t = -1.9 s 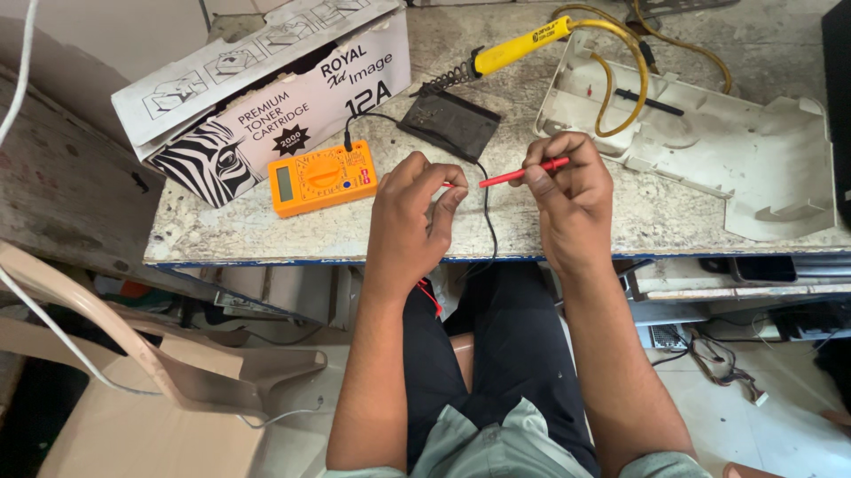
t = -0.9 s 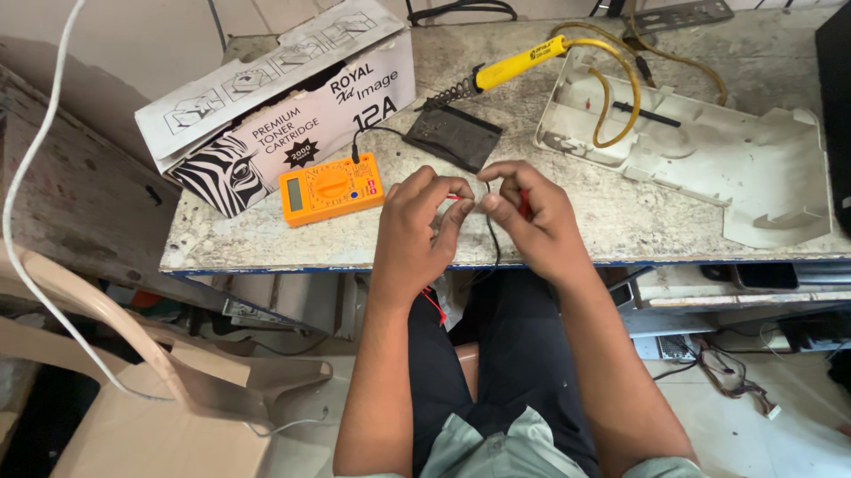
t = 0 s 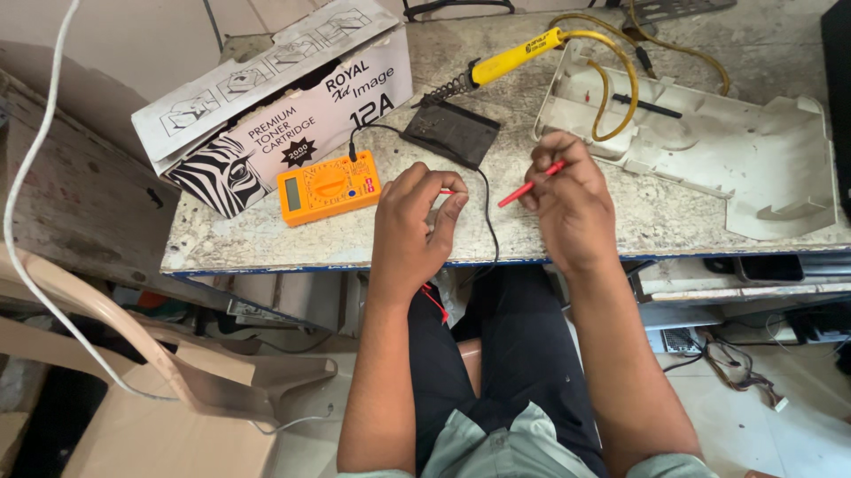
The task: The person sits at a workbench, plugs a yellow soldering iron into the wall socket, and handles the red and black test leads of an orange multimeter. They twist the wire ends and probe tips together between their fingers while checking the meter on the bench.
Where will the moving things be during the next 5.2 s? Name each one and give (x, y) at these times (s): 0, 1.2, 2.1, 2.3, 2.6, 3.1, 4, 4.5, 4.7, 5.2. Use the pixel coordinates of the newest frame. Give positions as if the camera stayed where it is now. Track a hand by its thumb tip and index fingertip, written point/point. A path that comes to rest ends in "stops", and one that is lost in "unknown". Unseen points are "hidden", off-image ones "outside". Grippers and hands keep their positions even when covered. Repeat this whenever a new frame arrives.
red probe handle sleeve: (531, 185) (524, 180) (518, 183) (516, 183) (510, 183) (502, 184) (504, 182) (497, 175) (499, 170) (519, 165)
left hand: (468, 193)/(459, 195) (472, 199)/(463, 195) (472, 200)/(463, 195) (473, 200)/(464, 195) (467, 195)/(462, 189) (446, 183)/(459, 169) (447, 194)/(447, 168) (452, 198)/(448, 152) (446, 194)/(444, 153) (466, 195)/(462, 190)
right hand: (544, 177)/(545, 143) (527, 179)/(538, 149) (521, 182)/(531, 155) (518, 183)/(527, 156) (514, 187)/(524, 161) (508, 192)/(522, 168) (524, 177)/(539, 153) (519, 167)/(523, 157) (525, 162)/(529, 154) (544, 158)/(541, 141)

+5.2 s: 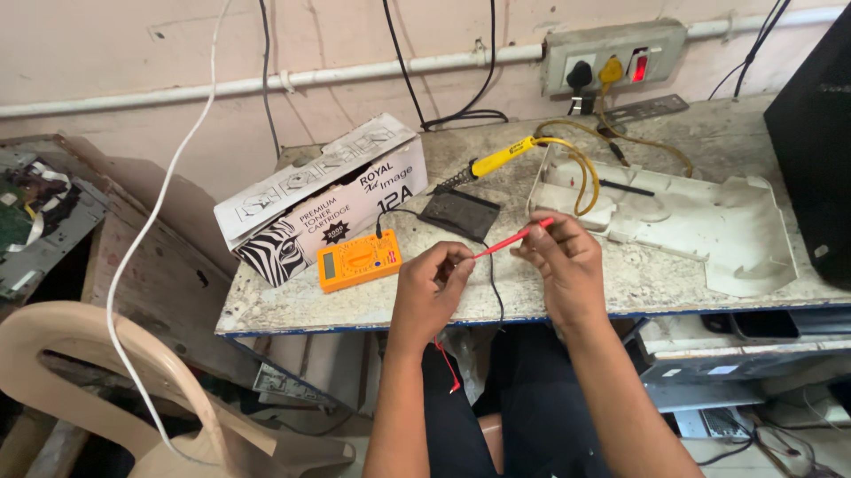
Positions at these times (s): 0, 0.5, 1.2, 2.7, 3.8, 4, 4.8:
red probe handle sleeve: (516, 238) (509, 243) (507, 244) (508, 248) (470, 316) (472, 329) (455, 329)
red test lead wire: (445, 358) (449, 350) (460, 342) (464, 346) (477, 348) (479, 354) (458, 355)
left hand: (471, 262)/(467, 258) (480, 270)/(469, 252) (480, 273)/(476, 251) (480, 275)/(477, 275) (479, 276)/(478, 259) (477, 275)/(475, 269) (473, 280)/(463, 287)
right hand: (536, 231)/(533, 218) (523, 240)/(518, 232) (519, 242)/(514, 235) (520, 242)/(512, 238) (476, 307)/(476, 301) (472, 314)/(473, 306) (491, 280)/(485, 269)

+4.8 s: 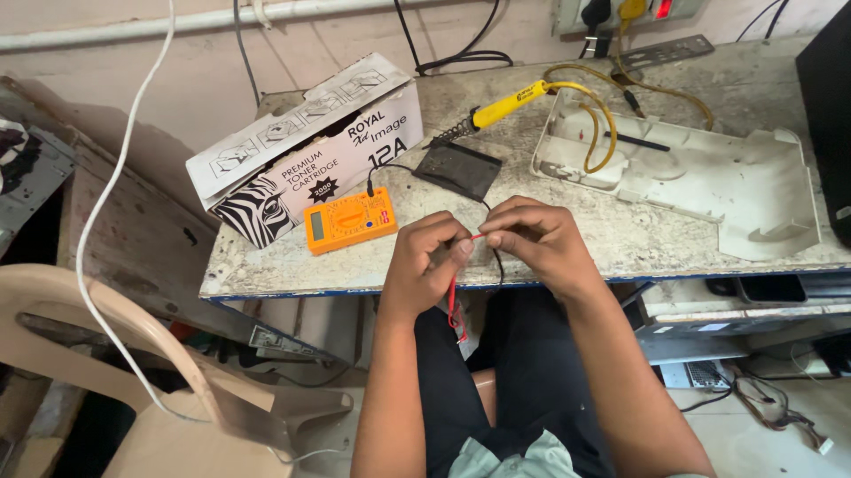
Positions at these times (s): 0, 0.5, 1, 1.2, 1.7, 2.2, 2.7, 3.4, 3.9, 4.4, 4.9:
red test lead wire: (455, 320) (458, 328) (456, 323) (457, 329) (456, 321) (455, 329) (458, 323) (464, 338) stops
left hand: (472, 242)/(461, 249) (465, 230)/(456, 238) (467, 230)/(458, 238) (465, 228)/(456, 236) (465, 227)/(456, 237) (470, 229)/(462, 237) (465, 228)/(458, 237) (480, 230)/(469, 230) stops
right hand: (490, 241)/(485, 229) (508, 200)/(504, 229) (493, 216)/(492, 233) (521, 192)/(501, 237) (486, 226)/(484, 212) (494, 217)/(495, 230) (493, 218)/(492, 200) (490, 227)/(491, 235) (483, 232)/(484, 205) (491, 228)/(492, 230) (483, 234)/(486, 220)

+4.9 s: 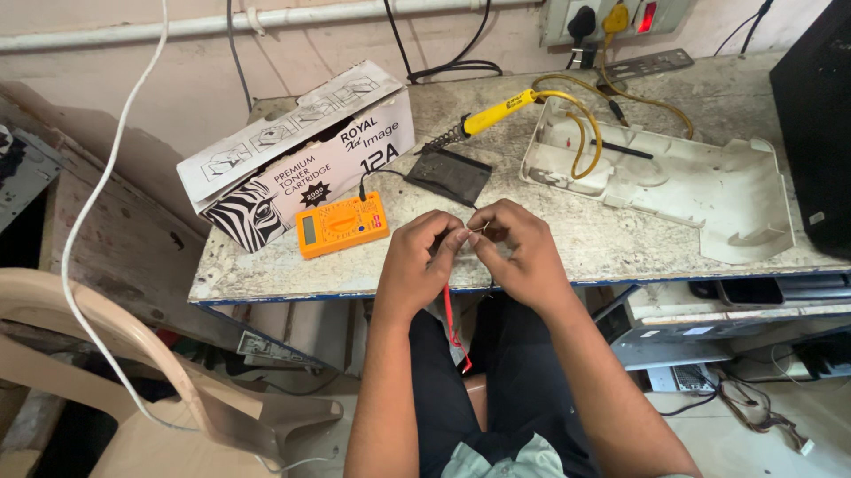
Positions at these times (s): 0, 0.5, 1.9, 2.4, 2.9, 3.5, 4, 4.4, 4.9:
red probe handle sleeve: (447, 303) (446, 299) (444, 296) (431, 255) hidden hidden (431, 245) (431, 238) (429, 235)
red test lead wire: (456, 343) (453, 341) (452, 327) (466, 231) (472, 238) (471, 237) (436, 297) (437, 312) (435, 311)
left hand: (466, 232)/(457, 232) (470, 236)/(464, 231) (465, 234)/(461, 228) (465, 234)/(459, 227) (461, 245)/(461, 229) (464, 238)/(462, 232) (460, 231)/(456, 225) (458, 227)/(451, 222) (458, 221)/(451, 215)
right hand: (474, 238)/(477, 225) (481, 237)/(482, 232) (515, 212)/(497, 224) (512, 225)/(500, 221) (492, 244)/(491, 229) (485, 248)/(489, 237) (513, 238)/(521, 207) (662, 103)/(659, 95) (589, 138)/(579, 129)

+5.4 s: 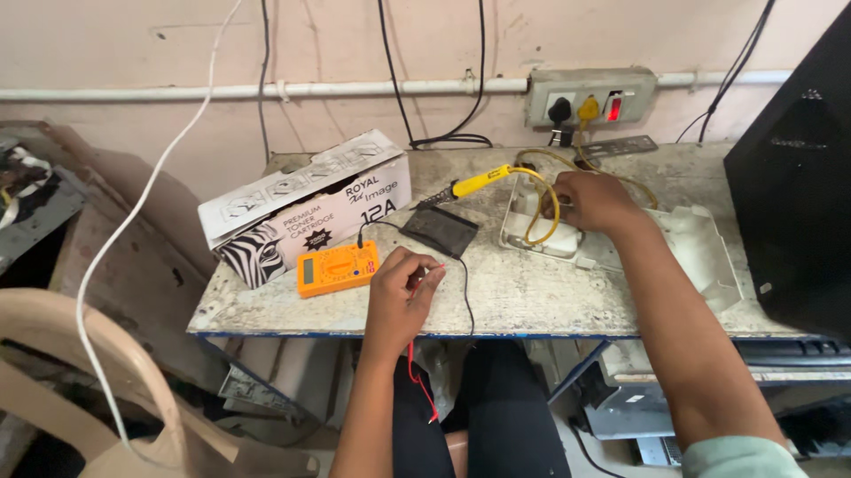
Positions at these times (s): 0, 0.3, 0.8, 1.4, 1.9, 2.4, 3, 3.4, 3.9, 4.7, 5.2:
red probe handle sleeve: (415, 280) (412, 299) (407, 330) (397, 282) (400, 282) (393, 288) (395, 284) (429, 308) (469, 302) (474, 257) (481, 250)
red test lead wire: (415, 374) (412, 375) (414, 347) (403, 334) (408, 332) (406, 330) (410, 340) (433, 333) (480, 331) (501, 323) (500, 325)
left hand: (442, 271)/(436, 269) (436, 267)/(431, 262) (404, 254)/(403, 250) (419, 265)/(416, 249) (421, 265)/(418, 248) (416, 271)/(413, 260) (421, 269)/(416, 261) (411, 270)/(405, 266) (418, 275)/(409, 264) (421, 269)/(406, 249) (419, 269)/(407, 254)
right hand: (560, 214)/(552, 205) (589, 148)/(596, 145) (427, 247)/(420, 236) (438, 258)/(457, 247) (432, 259)/(456, 249) (429, 291)/(413, 263) (421, 300)/(403, 289) (433, 280)/(424, 282) (439, 264)/(428, 264) (438, 261)/(436, 253) (444, 255)/(443, 248)

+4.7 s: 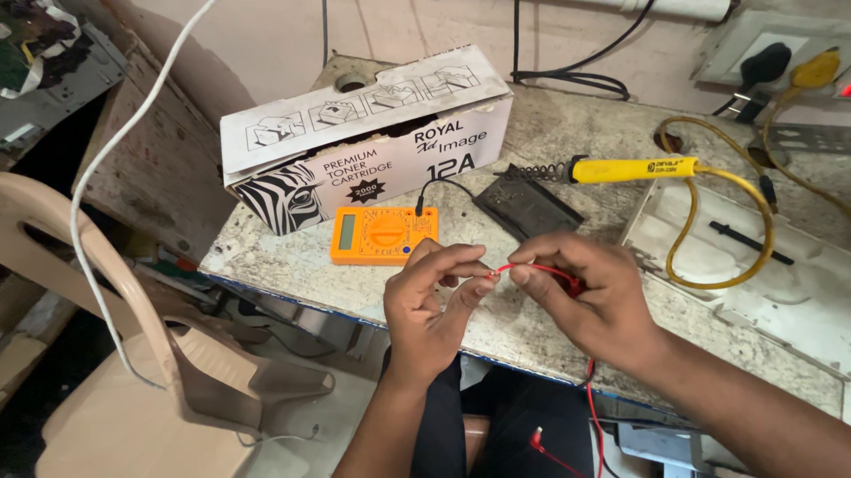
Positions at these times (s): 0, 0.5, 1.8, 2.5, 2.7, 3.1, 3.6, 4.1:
red probe handle sleeve: (574, 284) (589, 279) (590, 284) (590, 290) (592, 285) (594, 278) hidden hidden
red test lead wire: (592, 396) (589, 400) (586, 406) (585, 410) (585, 410) (587, 411) (587, 422) (585, 420)
left hand: (495, 286)/(480, 250) (492, 287)/(480, 260) (486, 277)/(478, 261) (491, 275)/(489, 261) (496, 280)/(497, 266) (499, 288)/(498, 275) (493, 284)/(492, 272) (492, 278)/(491, 264)
right hand: (520, 275)/(519, 261) (531, 268)/(532, 258) (525, 278)/(528, 261) (520, 284)/(525, 270) (525, 277)/(528, 263) (527, 270)/(527, 256) (515, 292)/(514, 275) (518, 288)/(522, 278)

